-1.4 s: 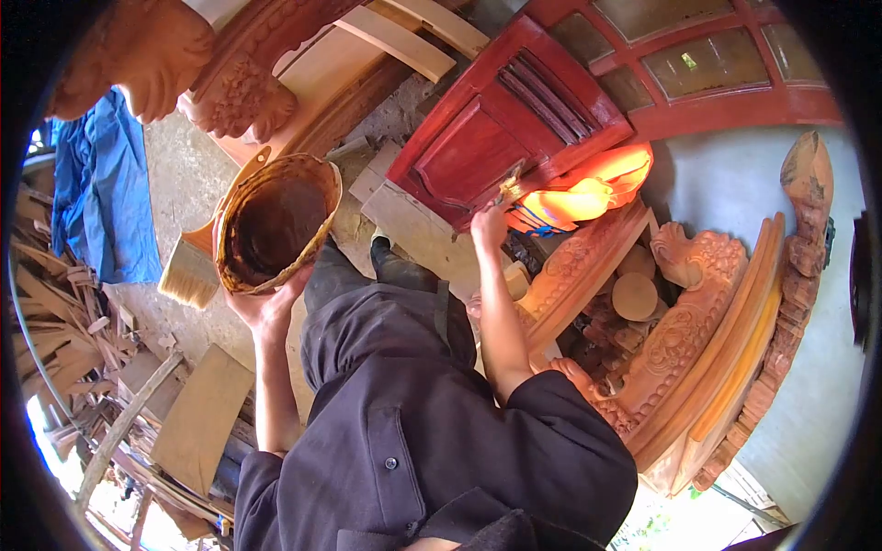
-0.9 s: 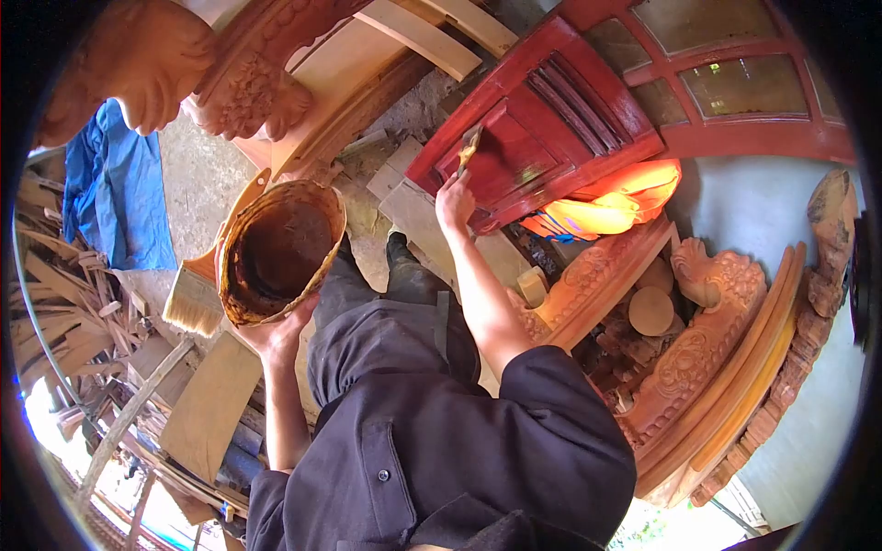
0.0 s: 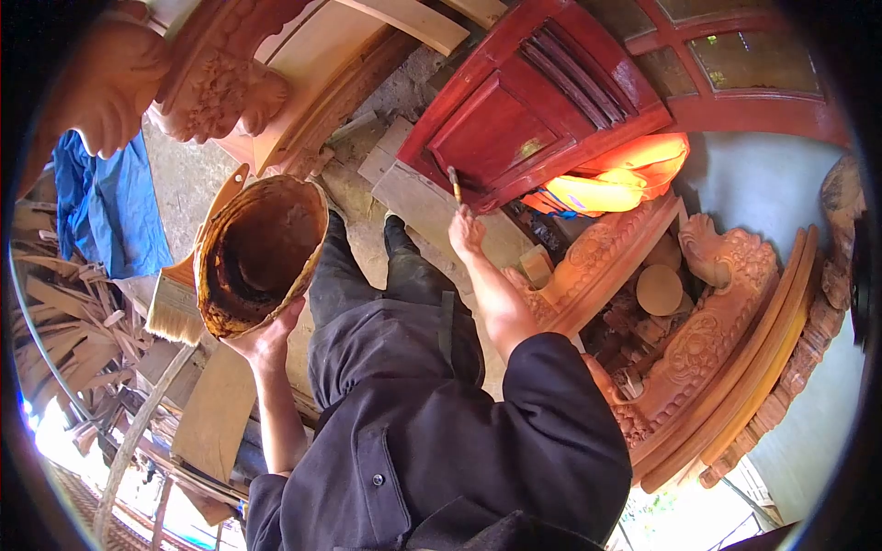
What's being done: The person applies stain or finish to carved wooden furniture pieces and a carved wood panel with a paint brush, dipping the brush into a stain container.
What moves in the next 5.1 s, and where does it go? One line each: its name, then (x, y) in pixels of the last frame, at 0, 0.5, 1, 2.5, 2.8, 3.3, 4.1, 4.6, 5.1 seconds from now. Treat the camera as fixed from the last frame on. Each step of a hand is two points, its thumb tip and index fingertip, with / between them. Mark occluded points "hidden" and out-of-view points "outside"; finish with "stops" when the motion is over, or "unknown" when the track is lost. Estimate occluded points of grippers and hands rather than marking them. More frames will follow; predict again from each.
stain container: (260, 255) (248, 251) (256, 231) (389, 190) (401, 189) (388, 182) (356, 186) (377, 178) (368, 180)
small yellow-handled paint brush: (456, 189) (513, 192) (573, 147) (419, 222) (434, 205) (585, 149) (620, 126) (565, 37) (584, 61)
wide orange-handled paint brush: (183, 282) (177, 280) (178, 266) (279, 193) (293, 182) (279, 183) (255, 194) (276, 176) (275, 182)
left hand: (294, 296)/(216, 266) (278, 291)/(209, 262) (290, 275)/(214, 237) (413, 241)/(314, 147) (423, 242)/(329, 141) (409, 234)/(316, 141) (378, 240)/(285, 155) (394, 229)/(308, 136) (386, 234)/(308, 145)
right hand: (456, 212)/(463, 210) (512, 215)/(521, 216) (576, 168)/(579, 176) (495, 241)/(489, 209) (504, 227)/(504, 201) (666, 212)/(644, 174) (624, 152)/(622, 149) (588, 77)/(583, 50) (609, 84)/(599, 74)

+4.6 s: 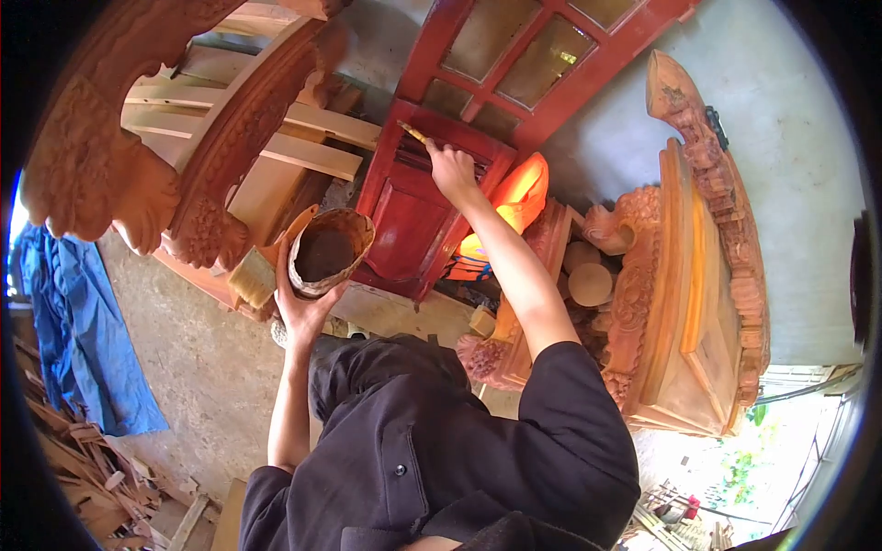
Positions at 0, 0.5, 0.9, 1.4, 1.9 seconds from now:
stain container: (328, 252) (323, 255) (312, 262) (313, 258) (319, 257)
small yellow-handled paint brush: (416, 135) (433, 144) (472, 163) (434, 146) (415, 162)
wide orange-handled paint brush: (269, 262) (266, 271) (260, 283) stops
left hand: (346, 280)/(283, 237) (342, 285)/(283, 245) (330, 286)/(272, 256) (332, 284)/(274, 252) (337, 284)/(280, 251)
right hand: (440, 154)/(431, 138) (453, 151)/(447, 148) (480, 159)/(481, 161) (448, 147)/(446, 143) (445, 182)/(433, 167)

